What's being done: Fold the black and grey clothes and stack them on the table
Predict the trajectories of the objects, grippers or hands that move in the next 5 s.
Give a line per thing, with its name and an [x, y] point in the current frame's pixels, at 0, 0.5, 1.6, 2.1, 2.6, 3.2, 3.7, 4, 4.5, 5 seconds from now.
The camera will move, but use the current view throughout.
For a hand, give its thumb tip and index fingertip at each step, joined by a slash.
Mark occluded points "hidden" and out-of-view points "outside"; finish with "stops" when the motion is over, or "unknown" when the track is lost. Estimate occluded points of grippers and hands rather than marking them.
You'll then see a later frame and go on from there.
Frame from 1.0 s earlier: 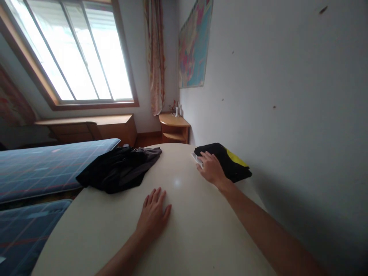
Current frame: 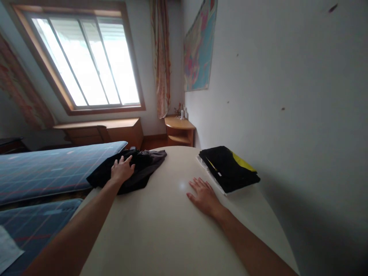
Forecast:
black Nike T-shirt: [113, 170] [119, 167] [140, 214] [152, 209] [166, 203] [165, 195] [166, 196] [168, 201] [169, 227] [174, 229]
grey garment: [147, 165] [147, 165] [138, 167] [132, 161] [136, 170] [124, 155] [112, 154] [121, 159] [136, 168] [135, 172]
left hand: [134, 164]/[131, 157] [113, 161]/[111, 159] [143, 183]/[138, 171] [126, 168]/[132, 159] [134, 186]/[132, 171] [108, 156]/[109, 148] [108, 159]/[115, 149] unknown

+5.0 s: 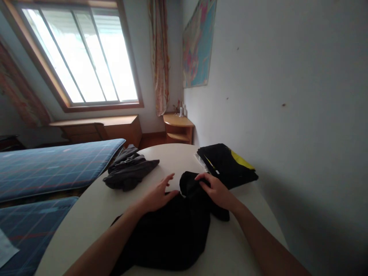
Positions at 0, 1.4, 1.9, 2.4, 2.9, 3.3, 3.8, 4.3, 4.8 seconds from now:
black Nike T-shirt: [170, 228] [164, 207] [162, 219] [155, 198] [157, 206] [166, 218] [164, 216] [159, 212] [156, 201]
left hand: [176, 190]/[174, 173] [147, 165]/[149, 158] [164, 189]/[168, 189] [136, 161]/[133, 157] [158, 198]/[159, 194] [163, 183]/[162, 177] [153, 172]/[154, 171] [145, 167]/[146, 164] [150, 168]/[146, 158]
right hand: [201, 182]/[196, 181] [221, 168]/[219, 155] [198, 190]/[192, 182] [205, 177]/[199, 169] [198, 190]/[194, 188] [201, 186]/[197, 184] [191, 191]/[191, 191] [195, 199]/[196, 198] [195, 182]/[192, 169]

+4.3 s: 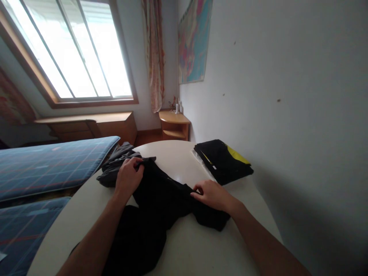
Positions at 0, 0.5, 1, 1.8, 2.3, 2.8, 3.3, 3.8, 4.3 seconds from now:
black Nike T-shirt: [156, 209] [154, 197] [155, 203] [157, 192] [174, 186] [177, 186] [178, 185] [167, 196] [159, 192]
left hand: [141, 164]/[142, 161] [147, 165]/[142, 155] [146, 205]/[151, 192] [153, 176]/[151, 167] [142, 169]/[147, 168] [154, 180]/[141, 167] [150, 184]/[156, 176] [133, 181]/[129, 175] [117, 180]/[120, 176]
right hand: [193, 194]/[194, 193] [193, 177]/[189, 165] [187, 188]/[184, 188] [196, 172]/[200, 164] [219, 159]/[219, 156] [208, 174]/[208, 156] [217, 169]/[207, 161] [209, 168]/[204, 161] [191, 213]/[185, 201]

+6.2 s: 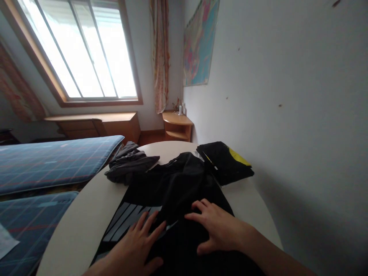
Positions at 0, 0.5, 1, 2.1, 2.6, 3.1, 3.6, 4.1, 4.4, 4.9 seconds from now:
black Nike T-shirt: [173, 215] [168, 222] [168, 223] [168, 220] [156, 215] [163, 216] [154, 218] [148, 220] [148, 217] [151, 218]
left hand: [158, 258]/[166, 223] [145, 188]/[146, 182] [136, 180]/[136, 180] [146, 175]/[145, 175] [140, 150]/[141, 149] [163, 189]/[163, 178] [161, 191]/[156, 183] [167, 195]/[164, 187] [173, 189]/[169, 177] [169, 185]/[168, 175]
right hand: [198, 256]/[185, 216] [196, 229]/[186, 201] [193, 203]/[189, 192] [192, 185]/[194, 175] [176, 188]/[178, 176] [192, 178]/[187, 171] [197, 172]/[194, 171] [185, 188]/[186, 177] [188, 181]/[188, 172] [189, 180]/[191, 171]

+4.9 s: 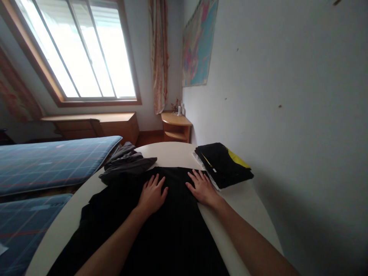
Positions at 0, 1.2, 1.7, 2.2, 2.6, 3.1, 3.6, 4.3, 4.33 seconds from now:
black Nike T-shirt: [147, 224] [149, 226] [149, 227] [149, 227] [149, 227] [149, 228] [149, 229] [156, 225] [156, 225]
left hand: [166, 188]/[165, 178] [169, 192]/[168, 179] [166, 183]/[167, 172] [164, 181]/[169, 177] [159, 187]/[163, 185] [170, 195]/[174, 182] [173, 197]/[172, 183] [192, 198]/[190, 182] [193, 198]/[192, 182]
right hand: [187, 183]/[189, 173] [199, 185]/[187, 170] [188, 194]/[185, 177] [182, 205]/[171, 196] [187, 206]/[182, 203] [184, 209]/[183, 206] [188, 204]/[182, 197] [193, 185]/[191, 181] [194, 184]/[193, 181]

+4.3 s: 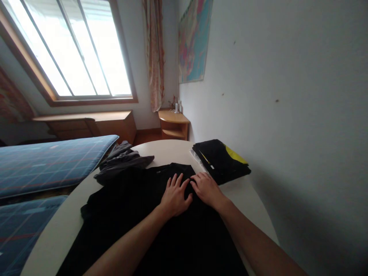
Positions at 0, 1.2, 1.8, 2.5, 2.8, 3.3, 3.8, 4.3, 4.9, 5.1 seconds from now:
black Nike T-shirt: [154, 224] [157, 224] [157, 224] [157, 221] [154, 221] [155, 221] [145, 225] [147, 224] [161, 216] [159, 216]
left hand: [191, 195]/[189, 180] [183, 194]/[189, 188] [182, 191]/[186, 183] [177, 177]/[179, 171] [176, 174]/[176, 165] [175, 174]/[175, 169] [164, 171]/[164, 173] [168, 180]/[170, 175] [161, 168]/[164, 163] [149, 168]/[150, 161]
right hand: [192, 181]/[190, 178] [197, 184]/[198, 176] [197, 186]/[198, 177] [194, 186]/[188, 176] [188, 201]/[177, 187] [198, 202]/[197, 198] [178, 229]/[172, 206] [170, 231]/[165, 204] [179, 199]/[180, 182] [173, 200]/[179, 181]

